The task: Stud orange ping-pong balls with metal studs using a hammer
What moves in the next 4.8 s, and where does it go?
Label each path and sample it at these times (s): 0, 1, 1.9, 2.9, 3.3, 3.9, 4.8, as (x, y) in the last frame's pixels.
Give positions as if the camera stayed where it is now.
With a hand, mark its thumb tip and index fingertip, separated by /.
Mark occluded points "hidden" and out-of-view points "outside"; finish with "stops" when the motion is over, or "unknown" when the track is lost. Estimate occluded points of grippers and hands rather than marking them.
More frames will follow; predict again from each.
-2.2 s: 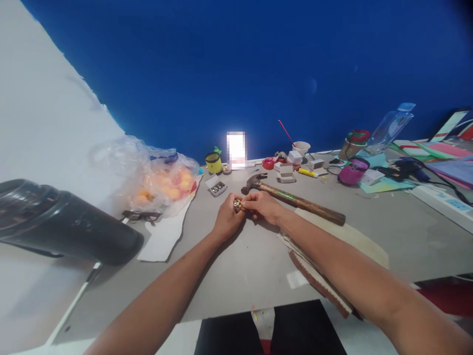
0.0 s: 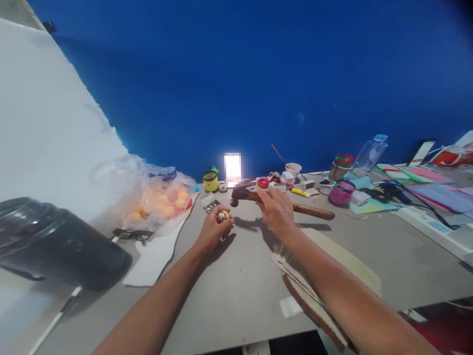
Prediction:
orange ping-pong ball with metal studs: (222, 217) hidden (241, 216) (237, 218) (238, 215) (236, 219) (237, 215)
claw hammer with wooden handle: (282, 204) (288, 222) stops
right hand: (258, 201)/(254, 192) (245, 219)/(241, 206) (239, 223)/(239, 217) (235, 228)/(237, 210) (238, 222)/(235, 210) (237, 225)/(238, 221) (237, 222)/(238, 221)

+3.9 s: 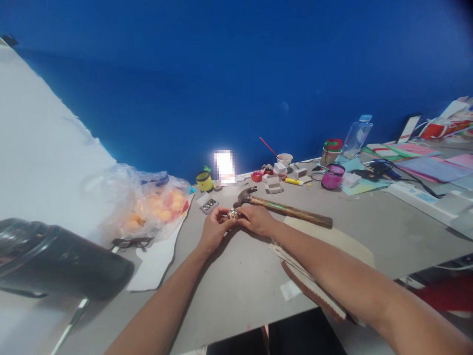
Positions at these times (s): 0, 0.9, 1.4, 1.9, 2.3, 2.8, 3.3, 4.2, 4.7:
left hand: (238, 219)/(231, 214) (233, 215)/(227, 209) (236, 219)/(230, 211) (236, 223)/(232, 212) (234, 224)/(231, 209) (236, 218)/(232, 210) (236, 217)/(228, 205) (236, 217)/(232, 207) (238, 219)/(234, 212)

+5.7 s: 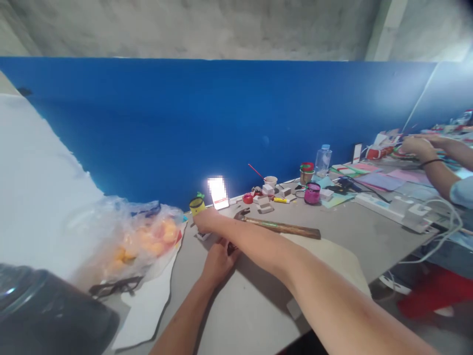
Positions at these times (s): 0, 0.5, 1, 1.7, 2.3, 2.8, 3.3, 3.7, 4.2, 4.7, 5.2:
orange ping-pong ball with metal studs: (230, 248) (231, 249) (231, 245) (218, 236) (219, 243) (222, 239) (226, 236) (226, 235) (226, 236) stops
left hand: (238, 249)/(237, 240) (239, 248)/(237, 240) (239, 248)/(238, 242) (226, 238)/(222, 232) (233, 236)/(229, 242) unknown
right hand: (203, 231)/(198, 226) (205, 233)/(201, 229) (204, 228)/(202, 229) (223, 227)/(222, 231) (231, 242)/(231, 245) (227, 242)/(226, 239) (233, 230)/(233, 229) (233, 233)/(234, 231) stops

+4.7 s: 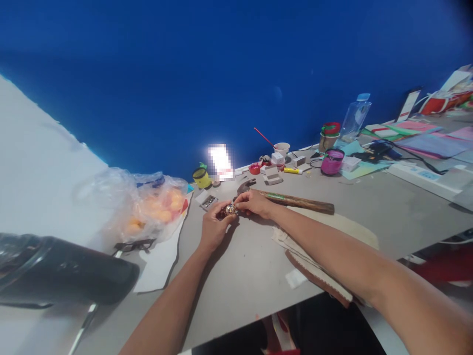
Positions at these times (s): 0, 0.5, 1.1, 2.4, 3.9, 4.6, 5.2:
left hand: (235, 215)/(232, 202) (235, 215)/(232, 201) (235, 210)/(230, 200) (230, 207)/(226, 198) (236, 214)/(231, 202) stops

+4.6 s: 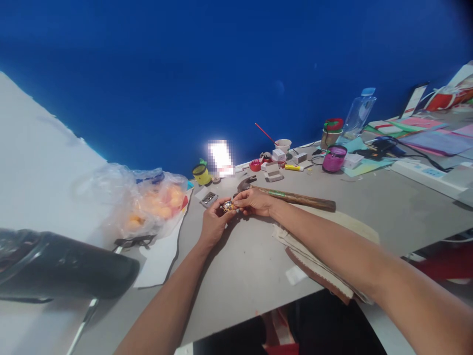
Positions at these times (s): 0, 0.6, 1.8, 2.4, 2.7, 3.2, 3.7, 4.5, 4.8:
claw hammer with wooden handle: (285, 196) (285, 196) (285, 196) (285, 196) (285, 196) (282, 193) (269, 185) (269, 182) (278, 185)
left hand: (236, 210)/(231, 200) (236, 211)/(231, 201) (236, 211)/(231, 201) (238, 210)/(233, 200) (235, 209)/(229, 199) (227, 206)/(222, 198) (229, 206)/(225, 201) (229, 208)/(223, 200) (228, 207)/(220, 198)
right hand: (229, 206)/(234, 203) (229, 206)/(234, 203) (228, 208)/(233, 205) (230, 205)/(234, 203) (238, 191)/(240, 192) (252, 191)/(256, 185) (239, 185)/(240, 178) (239, 184)/(238, 177) (247, 184)/(246, 177)

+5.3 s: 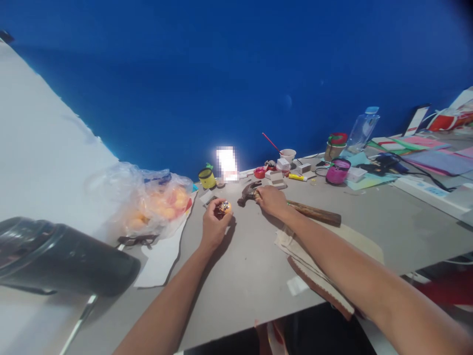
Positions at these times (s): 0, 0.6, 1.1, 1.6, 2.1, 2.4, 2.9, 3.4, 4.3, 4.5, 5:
claw hammer with wooden handle: (288, 205) (270, 196) (274, 191) (290, 201) (290, 206) stops
small metal stud: hidden hidden hidden hidden hidden hidden hidden hidden (225, 188) (237, 200) (240, 203)
left hand: (232, 213)/(226, 202) (232, 214)/(228, 208) (233, 212)/(228, 206) (226, 204)/(224, 199) (222, 204)/(225, 200) (227, 207)/(227, 202) (236, 213)/(237, 209) (237, 217)/(234, 214) (229, 207)/(231, 202) (231, 211)/(230, 202) (236, 212)/(231, 202)
right hand: (258, 198)/(258, 196) (243, 196)/(239, 191) (244, 192)/(239, 186) (255, 196)/(253, 189) (260, 198)/(259, 195) (256, 198)/(257, 193) (233, 193)/(232, 195) (211, 204)/(207, 199) (223, 190)/(226, 192) (233, 200)/(238, 200) (238, 203)/(242, 202)

